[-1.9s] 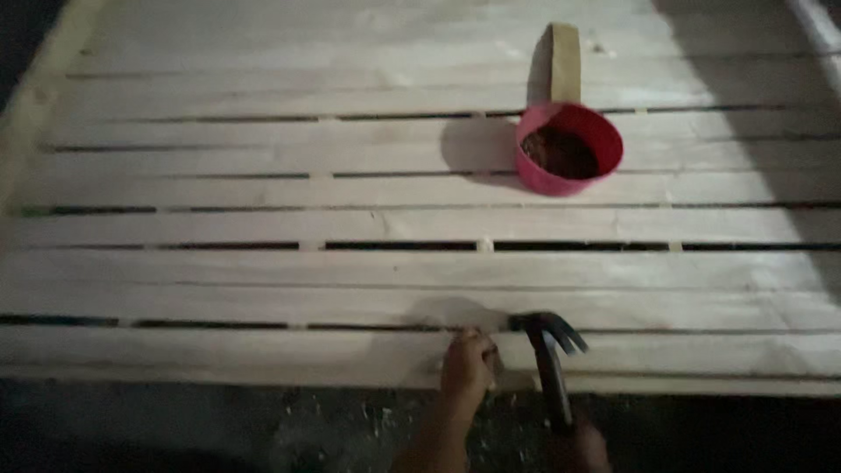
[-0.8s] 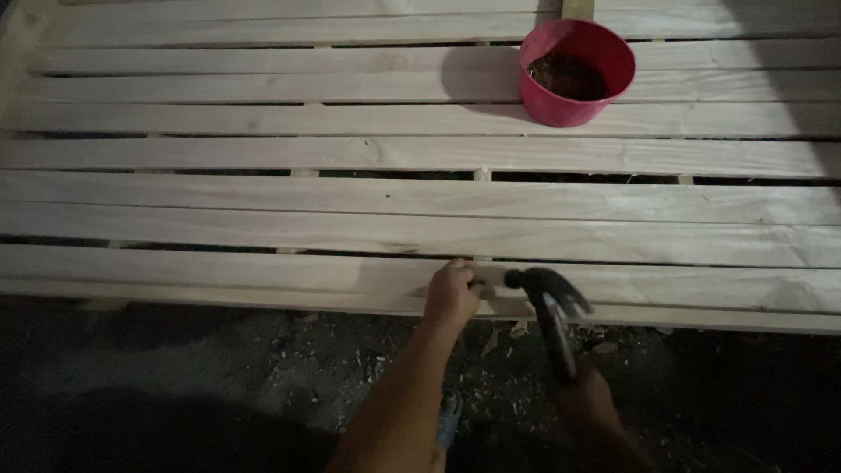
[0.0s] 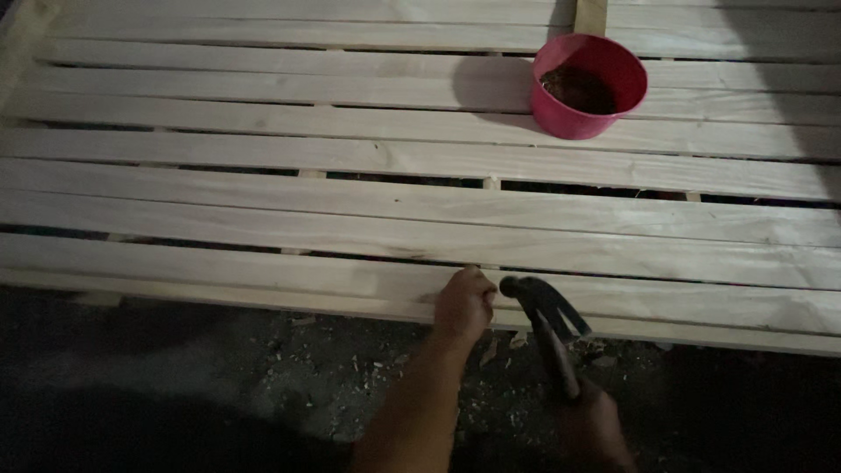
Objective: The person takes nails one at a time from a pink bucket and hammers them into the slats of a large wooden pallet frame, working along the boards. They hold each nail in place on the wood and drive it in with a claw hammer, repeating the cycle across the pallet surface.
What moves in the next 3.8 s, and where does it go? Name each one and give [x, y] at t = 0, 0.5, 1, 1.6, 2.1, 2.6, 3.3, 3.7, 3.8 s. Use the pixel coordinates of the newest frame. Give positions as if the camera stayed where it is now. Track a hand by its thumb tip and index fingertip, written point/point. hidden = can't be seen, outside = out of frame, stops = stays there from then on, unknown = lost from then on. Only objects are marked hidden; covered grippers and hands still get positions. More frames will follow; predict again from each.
claw hammer: [549, 335] [553, 333] [545, 328] [539, 319] [551, 307] [550, 307] [542, 325] [568, 323] [538, 322]
left hand: [490, 295]/[489, 292] [491, 293]/[489, 297] [494, 293]/[488, 295] [466, 285]/[464, 266] [467, 280]/[466, 266] [468, 285]/[468, 267] [470, 273]/[468, 270] [468, 280]/[467, 263] [469, 280]/[467, 262]
right hand: [547, 395]/[563, 385] [547, 393]/[560, 381] [548, 389]/[560, 381] [536, 376]/[546, 379] [540, 376]/[547, 378] [540, 368]/[548, 363] [538, 367]/[550, 358] [542, 371]/[553, 362] [542, 374]/[554, 367]

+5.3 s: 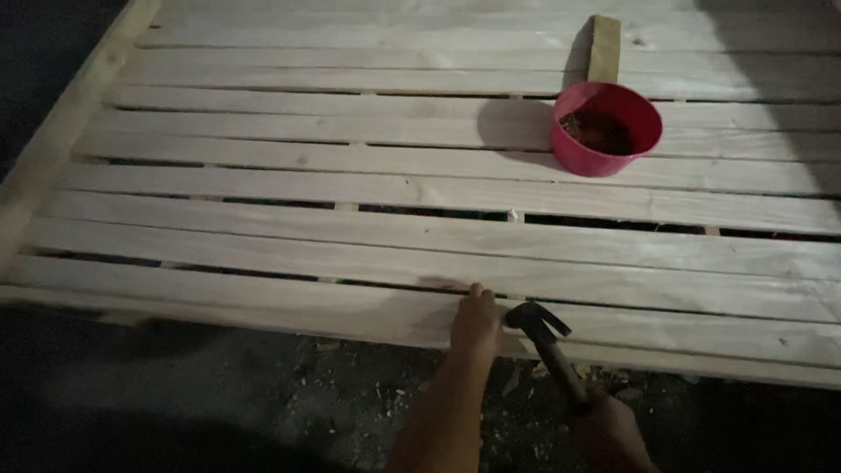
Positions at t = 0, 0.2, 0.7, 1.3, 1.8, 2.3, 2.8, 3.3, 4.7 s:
claw hammer: [549, 351] [555, 342] [582, 296] [597, 285] [596, 287] [598, 294] [592, 292] [594, 289] [571, 338]
small metal nail: hidden hidden hidden hidden hidden hidden [592, 204] hidden [504, 267]
left hand: [488, 319]/[486, 302] [490, 311]/[485, 294] [522, 261]/[523, 255] [586, 214]/[594, 206] [581, 206]/[585, 190] [576, 218]/[585, 211] [591, 197]/[590, 194] [584, 180]/[586, 176] [517, 267]/[515, 265]
right hand: [573, 408]/[581, 401] [571, 405]/[578, 399] [571, 348]/[588, 363] [586, 331]/[600, 345] [610, 325]/[617, 322] [616, 326]/[622, 334] [614, 333]/[620, 330] [618, 323]/[622, 328] [578, 399]/[592, 399]

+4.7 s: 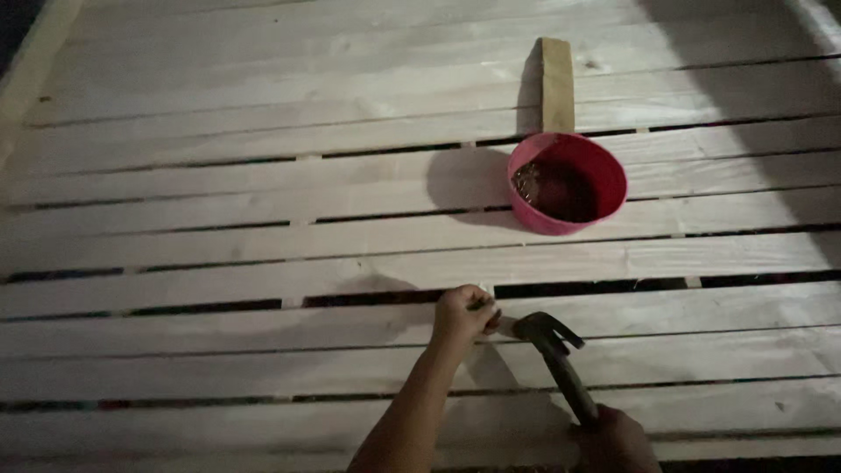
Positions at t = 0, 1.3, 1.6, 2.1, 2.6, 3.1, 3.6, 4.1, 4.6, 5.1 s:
small metal nail: [481, 306] [495, 336] [495, 340] hidden hidden hidden [503, 342] stops
left hand: [495, 304]/[492, 301] [492, 331]/[497, 341] [497, 339]/[498, 339] [493, 341]/[493, 339] [478, 343]/[482, 325] [469, 348]/[472, 322] [474, 349]/[469, 316] [486, 353]/[449, 310] [484, 350]/[449, 309] [478, 356]/[448, 312]
right hand: [573, 429]/[587, 422] [574, 433]/[590, 421] [564, 436]/[583, 419] [565, 442]/[574, 427] [561, 443]/[575, 428] [569, 434]/[572, 425] [568, 439]/[579, 428] [581, 434]/[592, 427] [582, 429]/[593, 421] [562, 428]/[577, 423]

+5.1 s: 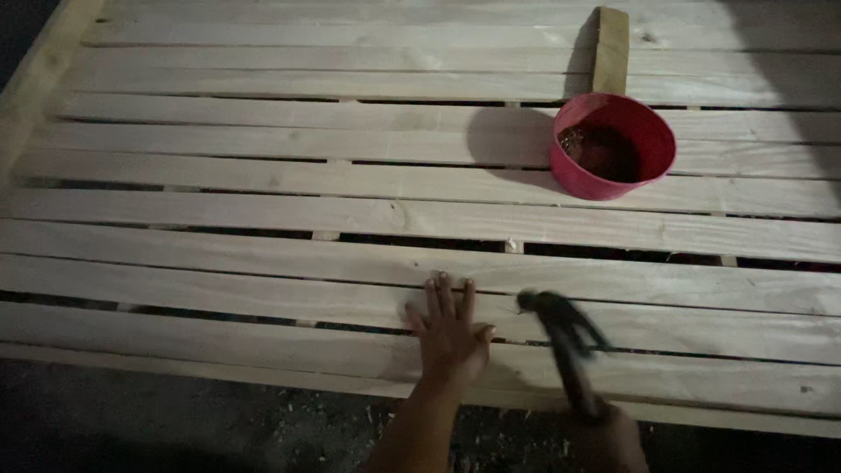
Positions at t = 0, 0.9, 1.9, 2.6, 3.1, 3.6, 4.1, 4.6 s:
claw hammer: [566, 348] [577, 324] [589, 316] [579, 311] [588, 307] [597, 304] [601, 302] [592, 353]
small metal nail: hidden hidden hidden [599, 195] [563, 214] [527, 233] [493, 251] hidden
left hand: [492, 325]/[467, 279] [496, 290]/[489, 258] [589, 217]/[595, 214] [591, 204]/[596, 196] [575, 195]/[577, 189] [478, 259]/[480, 253] [481, 262]/[483, 258] [480, 277]/[492, 255]
right hand: [566, 408]/[581, 406] [570, 375]/[593, 383] [601, 355]/[606, 344] [593, 355]/[601, 343] [598, 348]/[606, 337] [612, 346]/[620, 341] [598, 355]/[605, 361] [585, 410]/[606, 421]

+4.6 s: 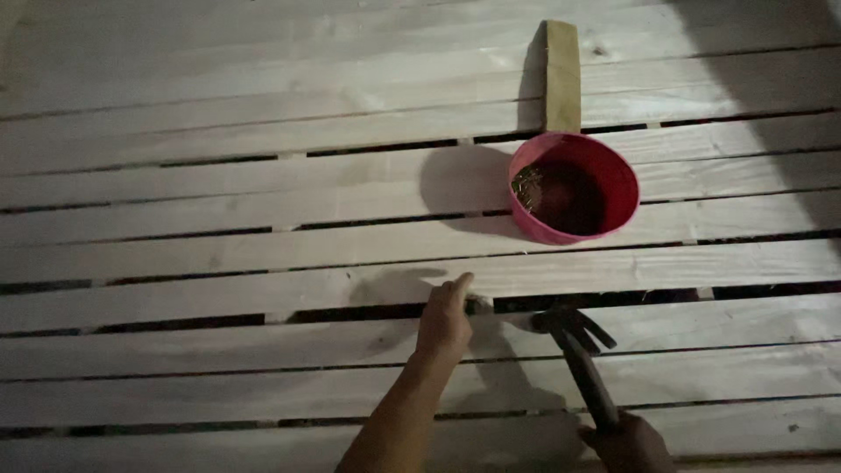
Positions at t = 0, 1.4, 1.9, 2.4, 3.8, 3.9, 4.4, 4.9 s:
claw hammer: [581, 363] [556, 391] [560, 353] [564, 340] [566, 375] [553, 370] [563, 367] [556, 374]
left hand: [458, 305]/[468, 281] [485, 317]/[485, 313] [489, 319]/[486, 318] [472, 321]/[474, 318] [463, 351]/[440, 316] stops
right hand: [579, 424]/[602, 431] [576, 456]/[601, 435] [553, 421]/[574, 411] [552, 405]/[570, 406] [571, 435]/[591, 431] [568, 439]/[586, 431] [563, 436]/[581, 418] [565, 443]/[585, 431]

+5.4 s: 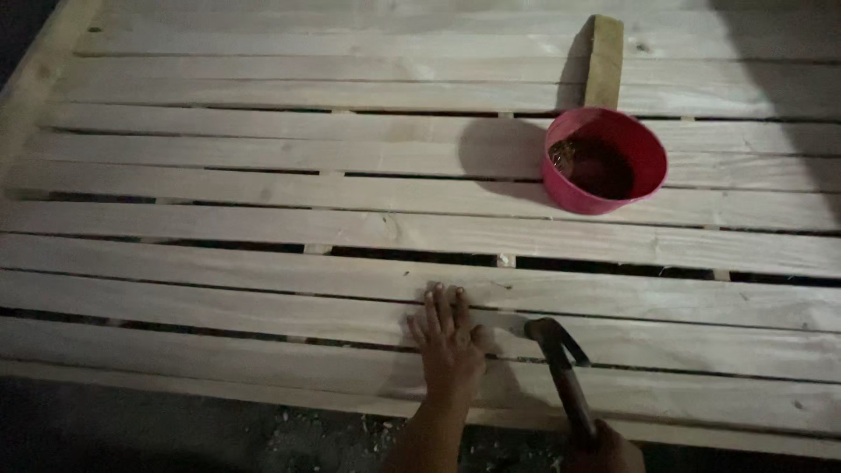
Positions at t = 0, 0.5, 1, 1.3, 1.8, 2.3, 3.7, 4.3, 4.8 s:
claw hammer: [565, 373] [558, 352] [571, 352] [548, 368] [570, 366] [578, 333] [577, 321] [549, 314] [552, 310]
left hand: [480, 323]/[457, 288] [482, 323]/[460, 287] [485, 322]/[461, 287] [482, 322]/[459, 286] [484, 324]/[469, 290] [487, 328]/[477, 294] [487, 332]/[477, 293] [486, 333]/[476, 296] [485, 339]/[476, 305]
right hand: [572, 432]/[581, 421] [559, 423]/[571, 409] [565, 420]/[577, 407] [565, 424]/[576, 411] [574, 418]/[584, 406] [572, 392]/[592, 395] [551, 378]/[571, 380] [545, 370]/[565, 377] [555, 373]/[571, 376]

